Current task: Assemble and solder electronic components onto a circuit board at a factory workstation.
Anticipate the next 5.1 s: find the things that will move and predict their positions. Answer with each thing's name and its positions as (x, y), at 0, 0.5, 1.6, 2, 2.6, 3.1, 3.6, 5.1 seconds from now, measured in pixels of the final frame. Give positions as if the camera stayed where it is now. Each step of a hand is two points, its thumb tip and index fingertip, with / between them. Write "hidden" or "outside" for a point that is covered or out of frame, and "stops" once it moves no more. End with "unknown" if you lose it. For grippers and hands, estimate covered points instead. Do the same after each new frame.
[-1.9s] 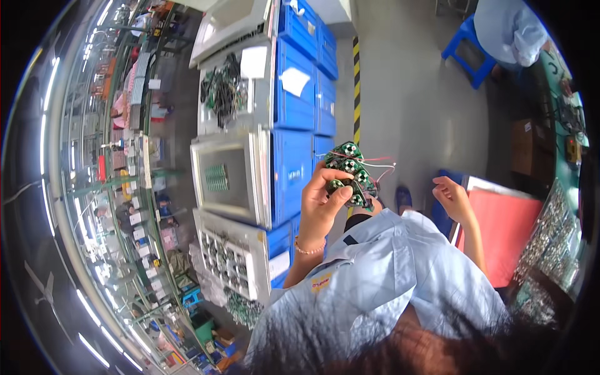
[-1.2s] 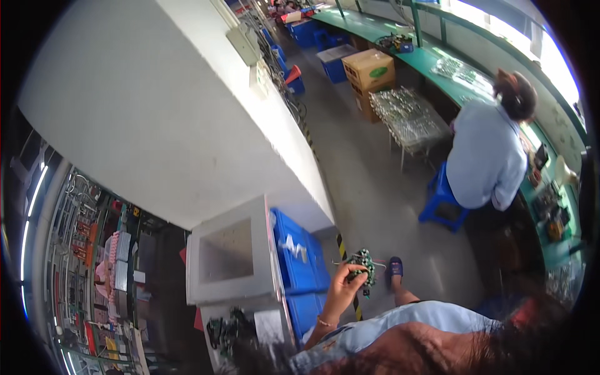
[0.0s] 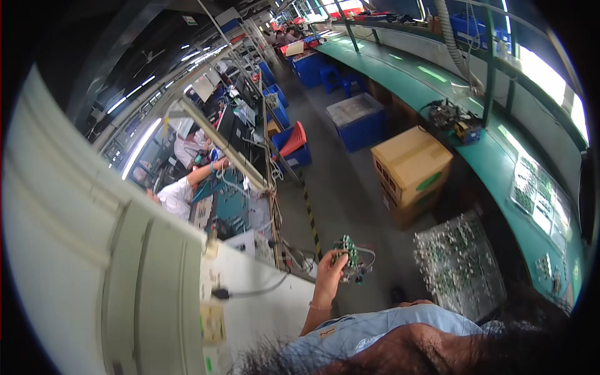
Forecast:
bunch of wired green circuit boards: (350, 257) (300, 179) (276, 92) (280, 78) (283, 70) (284, 60) (287, 56) (330, 50)
left hand: (346, 253)/(347, 249) (298, 181)/(298, 180) (276, 93)/(276, 94) (279, 79)/(280, 80) (281, 71)/(281, 71) (282, 61)/(283, 61) (285, 55)/(286, 56) (332, 51)/(333, 51)
right hand: (430, 307)/(432, 306) (364, 208)/(365, 210) (351, 97)/(352, 99) (358, 118)/(359, 120) (320, 67)/(322, 67) (316, 68)/(319, 69) (322, 43)/(326, 41) (320, 44)/(323, 43)

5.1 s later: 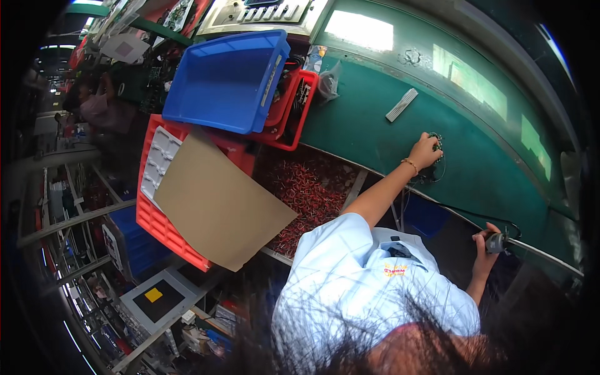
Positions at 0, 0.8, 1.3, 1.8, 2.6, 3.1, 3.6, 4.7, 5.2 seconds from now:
bunch of wired green circuit boards: (434, 157) (417, 139) stops
black corded electric screwdriver: (493, 244) (489, 233) (477, 204) (427, 149) stops
clear plastic bag of screws: (328, 84) (330, 82) (346, 96) (381, 193) (379, 141) (383, 143) (379, 143) (387, 143) (391, 149)
left hand: (439, 154)/(436, 147) (336, 96)/(331, 91) (338, 102)/(335, 106) (370, 180)/(370, 191) (335, 116)/(361, 112) (348, 117)/(372, 115) (346, 118)/(366, 116) (377, 124)/(385, 115) (363, 121)/(384, 120)
right hand: (478, 236)/(488, 223) (473, 226)/(483, 213) (464, 206)/(470, 196) (395, 186)/(369, 170) (391, 146)/(394, 135) (395, 145)/(398, 137) (392, 145)/(394, 139) (380, 150)/(388, 139) (387, 150)/(394, 146)

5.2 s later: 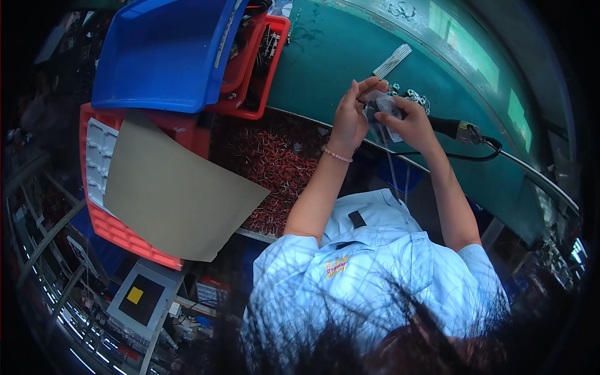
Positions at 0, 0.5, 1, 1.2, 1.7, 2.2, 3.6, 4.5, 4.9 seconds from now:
bunch of wired green circuit boards: (414, 99) (414, 99) (414, 99) (414, 99) (414, 99) (414, 99) (414, 99) (415, 104) (429, 143)
black corded electric screwdriver: (457, 129) (457, 129) (457, 129) (457, 129) (457, 129) (444, 157) (507, 206) (494, 199) (489, 195)
clear plastic bag of screws: (384, 115) (380, 113) (340, 73) (324, 58) stops
left hand: (349, 80)/(375, 79) (344, 77)/(372, 75) (279, 64)/(300, 48) (273, 62)/(291, 47) (270, 68)/(289, 53) (319, 122)/(331, 113) (443, 120)/(449, 112) (410, 106)/(410, 92) (425, 150)/(429, 138)
right hand: (379, 116)/(385, 109) (378, 112)/(385, 108) (341, 66)/(332, 65) (319, 53)/(315, 56) (335, 61)/(341, 36) (428, 172)/(434, 160) (503, 205)/(511, 187) (496, 204)/(505, 184) (493, 200)/(501, 178)

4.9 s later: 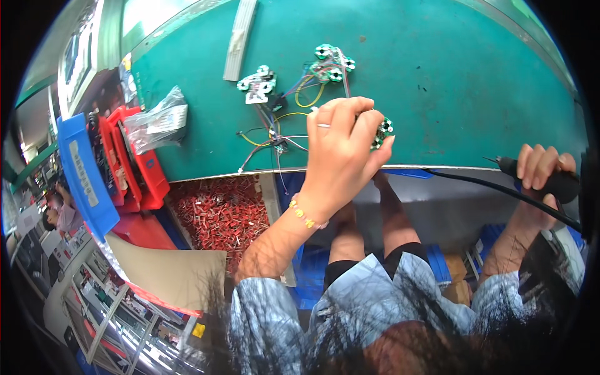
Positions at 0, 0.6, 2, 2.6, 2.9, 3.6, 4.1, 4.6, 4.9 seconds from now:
bunch of wired green circuit boards: (375, 129) (332, 109) (332, 109) (332, 109) (332, 109) (379, 116) stops
black corded electric screwdriver: (542, 178) (538, 183) (531, 189) (528, 190) (531, 199) (503, 161) (506, 150) stops
left hand: (386, 140)/(377, 116) (410, 102)/(413, 92) (422, 171)/(409, 137) (420, 168)/(407, 138) (421, 187)/(411, 162) (384, 131)/(375, 97) (387, 131)/(380, 96) stops
right hand: (549, 211)/(560, 153) (552, 221)/(562, 164) (555, 261)/(565, 184) (553, 258)/(562, 182) (556, 260)/(564, 186) (510, 246)/(514, 150) (505, 235)/(488, 134) (502, 228)/(478, 138) (493, 223)/(474, 141)

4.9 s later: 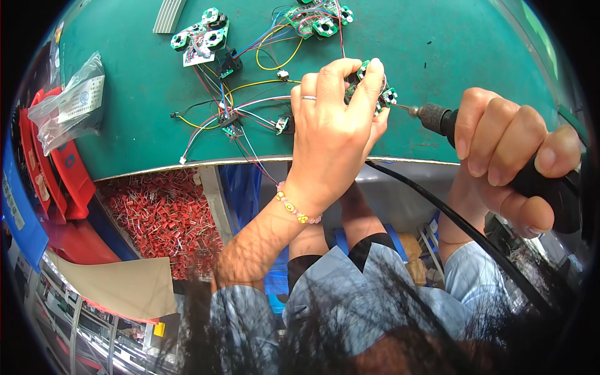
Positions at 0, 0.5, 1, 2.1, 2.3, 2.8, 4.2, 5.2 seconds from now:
bunch of wired green circuit boards: (380, 92) (376, 94) (393, 131) (397, 145) (404, 147) (471, 190) (491, 205) (498, 247)
black corded electric screwdriver: (512, 157) (538, 179) (554, 204) (542, 198) (546, 209) (544, 160) (551, 167) (541, 205)
left hand: (373, 114)/(376, 68) (367, 116)/(365, 70) (393, 145)/(363, 108) (391, 150)/(362, 106) (394, 166)/(365, 102) (400, 161)/(383, 93) (464, 205)/(422, 58) (423, 174)/(451, 172)
right hand: (533, 264)/(550, 173) (546, 287)/(580, 214) (555, 273)/(577, 201) (543, 271)/(562, 196) (544, 269)/(557, 194) (465, 162)/(491, 102) (470, 164)/(488, 121) (480, 199)/(517, 159)

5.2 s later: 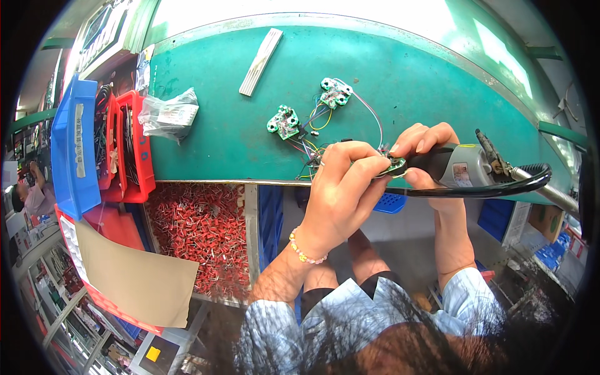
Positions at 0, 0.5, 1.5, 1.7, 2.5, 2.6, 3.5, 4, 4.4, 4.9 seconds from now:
bunch of wired green circuit boards: (390, 165) (379, 164) (323, 162) (325, 163) (361, 168) (364, 169) (377, 169) (379, 165) (379, 164) (384, 164)
black corded electric screwdriver: (452, 167) (448, 157) (469, 164) (470, 164) (506, 184) (506, 188) (494, 114) (478, 118) (472, 112) (473, 111)
left hand: (381, 174)/(384, 161) (390, 166)/(387, 140) (313, 150)/(343, 137) (314, 152)/(346, 140) (374, 160)/(377, 146) (376, 160)/(378, 146) (392, 162)/(394, 154) (393, 158)/(396, 152) (394, 158)/(397, 152) (400, 160)/(401, 153)
right hand: (406, 173)/(423, 148) (401, 167)/(418, 142) (423, 167)/(438, 140) (426, 167)/(440, 138) (514, 243)/(484, 131) (517, 245)/(490, 125) (567, 199)/(501, 65) (565, 178)/(489, 56) (560, 174)/(486, 55) (557, 157)/(482, 54)

